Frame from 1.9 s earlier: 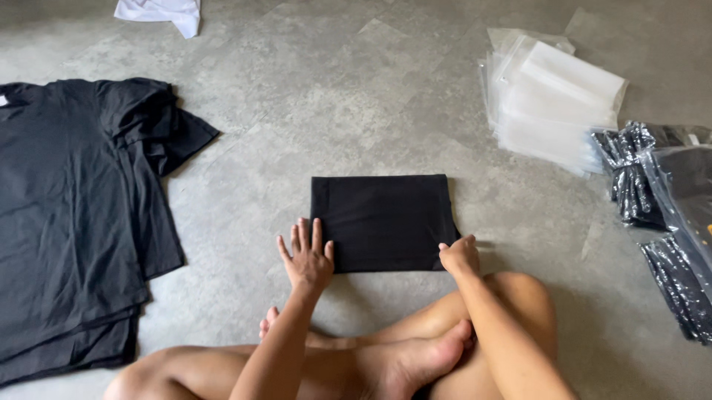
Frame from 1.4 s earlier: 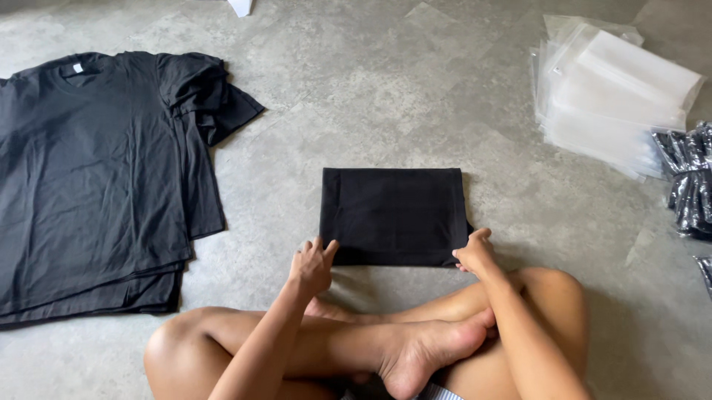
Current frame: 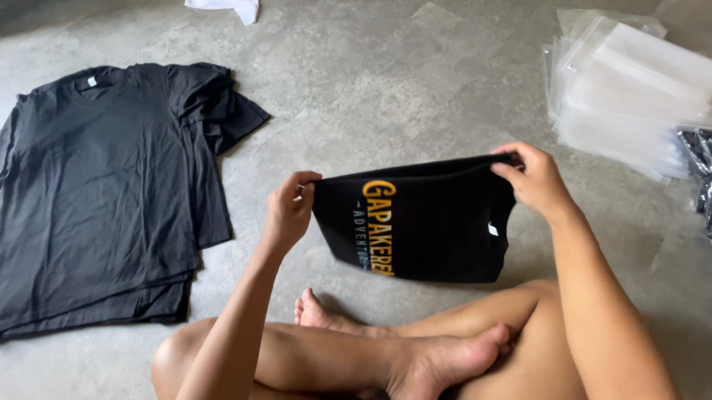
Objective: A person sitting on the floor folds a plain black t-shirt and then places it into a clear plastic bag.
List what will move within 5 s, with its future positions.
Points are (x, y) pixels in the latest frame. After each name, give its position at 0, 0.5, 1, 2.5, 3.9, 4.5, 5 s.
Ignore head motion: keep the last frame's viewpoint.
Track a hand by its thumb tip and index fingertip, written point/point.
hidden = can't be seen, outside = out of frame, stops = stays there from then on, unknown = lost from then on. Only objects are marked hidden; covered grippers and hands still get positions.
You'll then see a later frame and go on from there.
black t-shirt with yellow lettering: (414, 222) (395, 189) (399, 193) (408, 194) (383, 202) (387, 208) (387, 208)
left hand: (308, 186)/(317, 177) (351, 199)/(341, 181) (357, 226)/(338, 205) (374, 146)/(357, 132) (375, 237)/(359, 216) (421, 231)/(400, 205) (574, 141)/(571, 119)
right hand: (495, 168)/(494, 152) (446, 182)/(450, 169) (466, 221)/(482, 217) (456, 143)/(470, 126) (402, 255)/(408, 222) (571, 120)/(585, 106) (594, 118)/(612, 109)

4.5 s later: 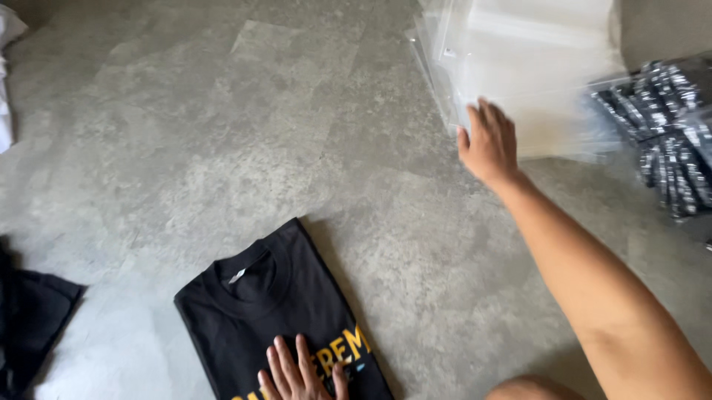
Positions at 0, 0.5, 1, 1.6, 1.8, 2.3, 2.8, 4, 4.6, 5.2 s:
clear plastic bag: hidden (524, 105) (541, 107) (247, 342) (231, 363) outside (267, 363) (306, 335) (312, 328) (204, 377)
left hand: (340, 363)/(300, 337) (474, 147)/(460, 119) (458, 232)/(442, 193) outside/(262, 385) outside outside outside (186, 308)/(168, 282) outside/(351, 393) (291, 396)/(288, 386)
right hand: (461, 128)/(469, 105) (484, 105)/(500, 87) (471, 177)/(472, 179) outside/(286, 393) (328, 389)/(310, 385) (333, 300)/(335, 292) (309, 201)/(312, 196) (283, 229)/(287, 197) (428, 302)/(446, 289) outside

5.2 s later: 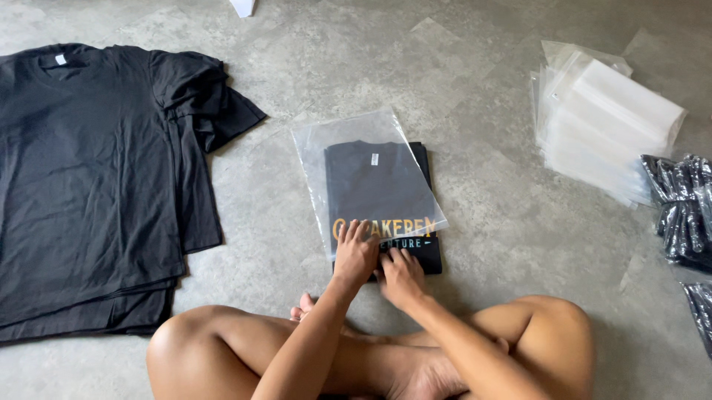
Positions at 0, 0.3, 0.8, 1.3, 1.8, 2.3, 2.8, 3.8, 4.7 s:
black t-shirt with yellow lettering: (383, 211) (383, 211) (383, 211) (383, 211) (383, 211) (383, 211) (383, 211) (404, 244) (406, 256)
clear plastic bag: (366, 183) (361, 182) (359, 177) (363, 181) (366, 177) (363, 168) (335, 121) (346, 112) (346, 106)
left hand: (380, 244)/(377, 239) (366, 238)/(363, 239) (365, 225)/(363, 225) (383, 242)/(378, 244) (343, 192)/(343, 197) (374, 233)/(377, 216) (348, 186)/(348, 166) (386, 240)/(371, 208) (332, 179)/(336, 172)
right hand: (376, 274)/(381, 260) (380, 282)/(380, 257) (408, 293)/(407, 291) (389, 227)/(390, 233) (390, 248)/(390, 258) (395, 233)/(393, 232) (394, 230)/(392, 218) (417, 223)/(425, 207) (404, 227)/(410, 212)

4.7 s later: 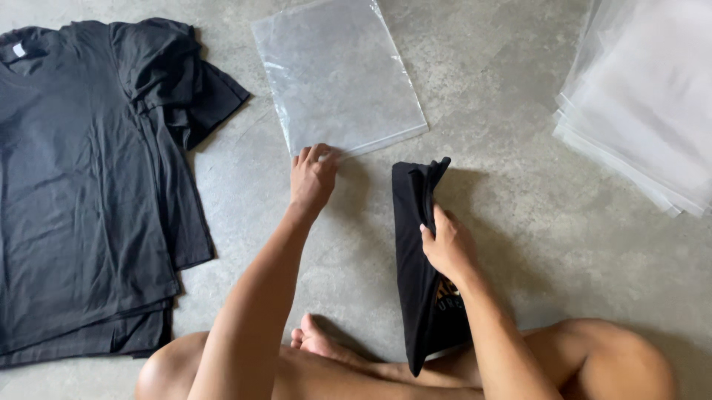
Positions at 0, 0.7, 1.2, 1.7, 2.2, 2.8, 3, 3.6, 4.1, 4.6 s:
black t-shirt with yellow lettering: (425, 264) (411, 271) (407, 276) (389, 283) (420, 233) (406, 212) (415, 209) (407, 197) (407, 182) (403, 179)
clear plastic bag: (338, 76) (331, 119) (378, 188) (371, 215) (415, 218) (406, 194) (414, 195) (408, 191) (411, 173) (405, 173)
left hand: (334, 167)/(338, 158) (359, 182)/(350, 189) (400, 229)/(405, 230) (317, 244)/(319, 222) (389, 275)/(380, 247) (357, 292)/(362, 302) (430, 308)/(434, 269) (410, 208)/(385, 155) (406, 145)/(380, 110) (410, 180)/(400, 148)
right hand: (422, 228)/(431, 206) (406, 228)/(405, 202) (396, 229)/(393, 206) (387, 227)/(391, 205) (424, 176)/(437, 157) (406, 153)/(440, 133) (434, 158)/(458, 140) (418, 220)/(426, 188) (412, 210)/(424, 182) (408, 217)/(419, 189)

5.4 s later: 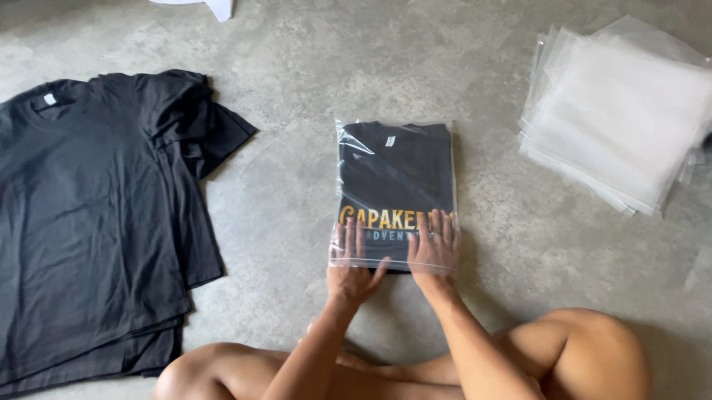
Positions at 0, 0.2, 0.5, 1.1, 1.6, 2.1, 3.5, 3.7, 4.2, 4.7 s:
black t-shirt with yellow lettering: (396, 198) (394, 195) (393, 196) (392, 188) (393, 183) (398, 181) (383, 224) (380, 220) (386, 225) (373, 214)
clear plastic bag: (396, 194) (393, 194) (393, 195) (392, 188) (393, 186) (399, 185) (383, 229) (379, 226) (384, 225) (372, 217)
left hand: (390, 261)/(360, 222) (385, 252)/(365, 223) (386, 272)/(368, 232) (384, 256)/(370, 242) (374, 261)/(362, 255) (382, 269)/(380, 258) (385, 280)/(368, 255) (351, 197)/(336, 178) (343, 186)/(329, 159) (375, 243)/(362, 204)
right hand: (409, 236)/(421, 215) (404, 240)/(417, 215) (389, 268)/(405, 234) (394, 263)/(406, 234) (401, 261)/(399, 241) (410, 255)/(415, 246) (401, 261)/(405, 241) (376, 204)/(375, 179) (379, 163)/(379, 139) (366, 232)/(363, 201)

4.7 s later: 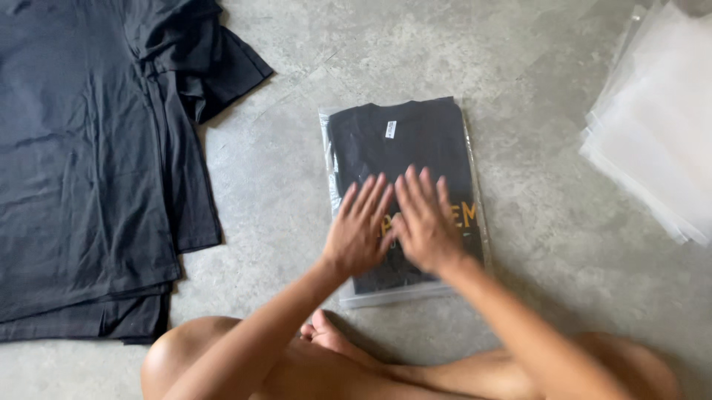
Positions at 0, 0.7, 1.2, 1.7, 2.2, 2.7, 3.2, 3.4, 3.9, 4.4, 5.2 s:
black t-shirt with yellow lettering: (405, 197) (398, 192) (403, 144) (403, 144) (403, 144) (403, 144) (408, 152) (407, 161) (410, 165) (421, 207) (552, 245)
clear plastic bag: (405, 202) (399, 199) (408, 152) (404, 152) (404, 151) (405, 150) (409, 157) (409, 166) (409, 171) (422, 214) (566, 258)
left hand: (403, 232)/(396, 186) (359, 265)/(362, 223) (361, 255)/(370, 231) (342, 277)/(350, 239) (339, 274)/(347, 241) (342, 275)/(350, 241) (352, 277)/(349, 248) (353, 241)/(338, 245) (350, 234)/(345, 236) (355, 211)/(313, 204) (513, 230)/(497, 178)
right hand: (394, 218)/(397, 181) (403, 281)/(397, 249) (408, 243)/(396, 214) (370, 261)/(351, 235) (452, 248)/(433, 220) (490, 241)/(483, 211) (476, 250)/(480, 226) (487, 234)/(504, 233) (474, 230)/(483, 235) (485, 223)/(507, 214) (657, 245)/(668, 221)

